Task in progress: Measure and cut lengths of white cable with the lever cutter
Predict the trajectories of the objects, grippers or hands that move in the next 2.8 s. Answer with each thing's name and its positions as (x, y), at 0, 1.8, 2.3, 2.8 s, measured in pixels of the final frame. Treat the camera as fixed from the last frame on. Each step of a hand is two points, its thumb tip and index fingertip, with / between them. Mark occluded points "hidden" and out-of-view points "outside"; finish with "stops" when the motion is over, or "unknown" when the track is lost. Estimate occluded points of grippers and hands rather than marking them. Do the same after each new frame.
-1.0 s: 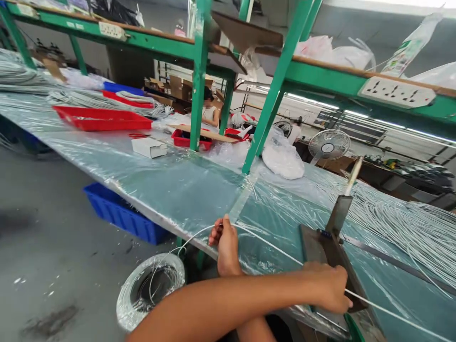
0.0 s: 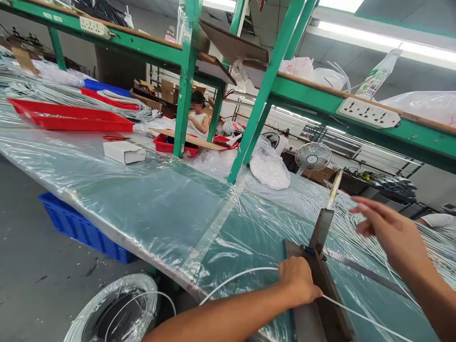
white cable: (265, 269) (266, 265) (257, 269) (326, 280)
cutter lever with wooden handle: (330, 204) hidden hidden (368, 213)
left hand: (327, 299)/(312, 287) (314, 288)/(314, 281) (312, 285)/(309, 283) (321, 281)/(318, 297)

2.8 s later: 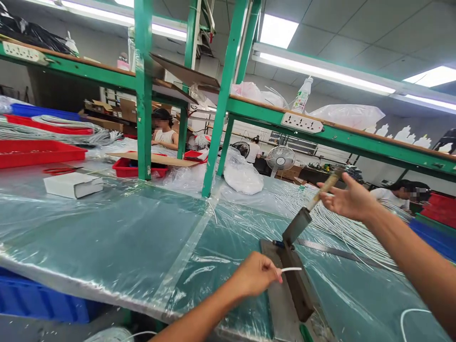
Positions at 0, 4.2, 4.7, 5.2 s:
white cable: (286, 270) (249, 250) (310, 268) (301, 274)
cutter lever with wooden handle: (312, 204) (295, 195) stops
right hand: (337, 175)/(318, 185) (227, 234)/(202, 239) unknown

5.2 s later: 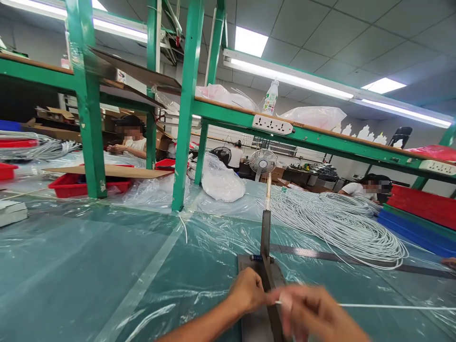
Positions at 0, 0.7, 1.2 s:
cutter lever with wooden handle: (268, 205) (270, 205) (311, 273)
right hand: (288, 268)/(273, 265) (280, 172)/(268, 182) (348, 288)/(337, 264)

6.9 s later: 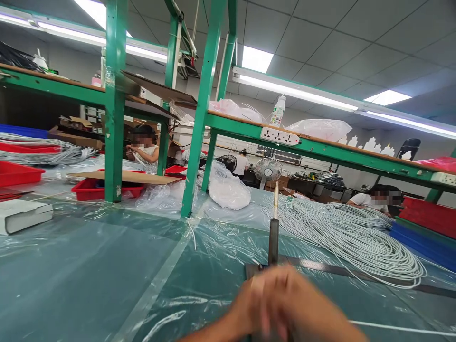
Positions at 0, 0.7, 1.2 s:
white cable: (370, 325) (293, 307) hidden
cutter lever with wooden handle: (276, 214) (284, 212) (321, 244)
left hand: (284, 307)/(280, 320) (280, 311)/(272, 309) unknown
right hand: (256, 262)/(261, 277) (300, 182)/(284, 192) (335, 229)/(326, 227)

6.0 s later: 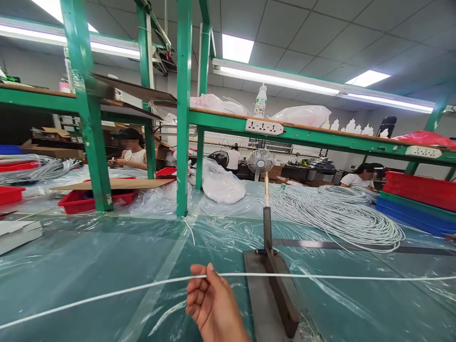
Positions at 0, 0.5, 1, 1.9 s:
white cable: (228, 275) (234, 282) (289, 287) (290, 287)
right hand: (210, 263)/(190, 273) (189, 264)/(169, 289) unknown

